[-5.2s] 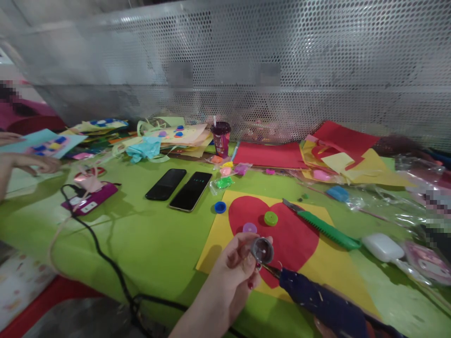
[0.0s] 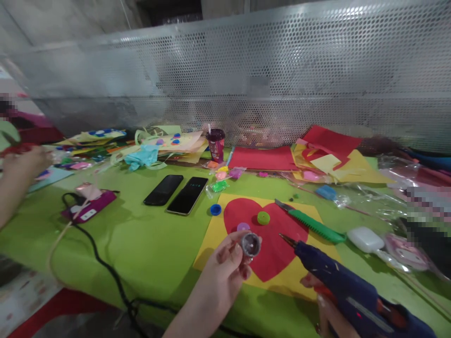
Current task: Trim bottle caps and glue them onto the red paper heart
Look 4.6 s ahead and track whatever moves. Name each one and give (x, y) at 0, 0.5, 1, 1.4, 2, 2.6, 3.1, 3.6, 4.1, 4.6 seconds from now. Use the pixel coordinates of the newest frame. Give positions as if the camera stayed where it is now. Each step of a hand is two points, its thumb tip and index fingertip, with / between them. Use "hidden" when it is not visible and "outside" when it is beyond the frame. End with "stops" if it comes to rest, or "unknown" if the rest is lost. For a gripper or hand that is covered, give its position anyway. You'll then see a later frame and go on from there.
gray bottle cap: (251, 245) (266, 233) (284, 246) (284, 244) (279, 242) (274, 241) stops
dark blue hot glue gun: hidden (413, 302) (423, 306) (424, 309) (421, 311) (421, 311) (405, 292) (392, 276) (339, 256) (349, 259)
left hand: (243, 244)/(246, 236) (265, 234)/(266, 224) (291, 248)/(299, 251) (290, 249)/(299, 250) (281, 248)/(290, 238) (262, 237)/(262, 213) (250, 223)/(236, 221) (254, 226)/(258, 236) (268, 236)/(273, 248) (272, 240)/(273, 246)

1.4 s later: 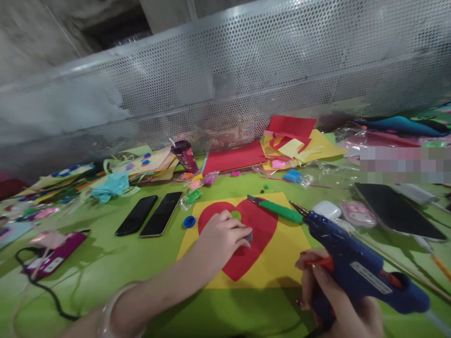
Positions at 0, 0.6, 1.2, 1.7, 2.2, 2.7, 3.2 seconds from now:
dark blue hot glue gun: (356, 263) (356, 265) (354, 266) (343, 252) (334, 240) (294, 234) (300, 235)
left hand: (254, 239)/(261, 239) (248, 241)/(254, 229) (228, 236)/(227, 212) (207, 226)/(199, 227) (217, 228)/(226, 236) (239, 232)/(245, 242) (243, 235)/(245, 240)

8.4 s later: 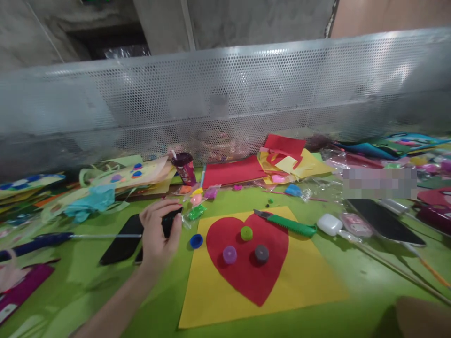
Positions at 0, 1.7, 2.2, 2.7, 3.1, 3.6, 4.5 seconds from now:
green utility knife: (285, 223) (282, 224) (275, 196) (282, 204) (290, 213) stops
left hand: (178, 214)/(178, 208) (203, 209)/(201, 212) (210, 211)/(213, 214) (215, 217)/(219, 217) (218, 220)/(222, 222) (228, 233)/(232, 224) (230, 258)/(229, 253)

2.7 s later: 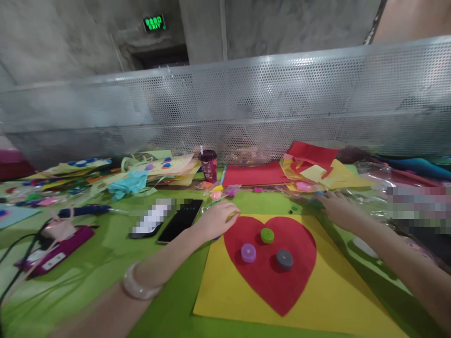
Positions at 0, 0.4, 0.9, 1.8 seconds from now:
green utility knife: (317, 204) (330, 212) stops
left hand: (236, 214)/(239, 216) (239, 218)/(242, 221) (249, 232)/(254, 224) (251, 256)/(250, 252)
right hand: (312, 203)/(313, 199) (290, 206)/(286, 205) (274, 230)/(263, 222) (281, 250)/(282, 264)

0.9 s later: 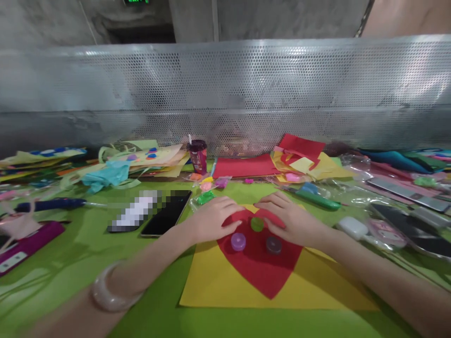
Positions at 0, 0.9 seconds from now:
left hand: (240, 221)/(244, 213) (241, 244)/(240, 240)
right hand: (265, 217)/(254, 210) (271, 237)/(272, 250)

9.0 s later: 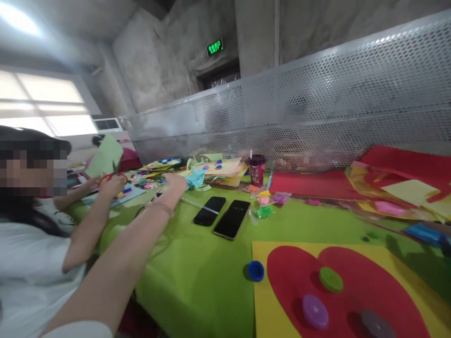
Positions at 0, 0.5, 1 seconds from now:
green utility knife: hidden (443, 280) outside

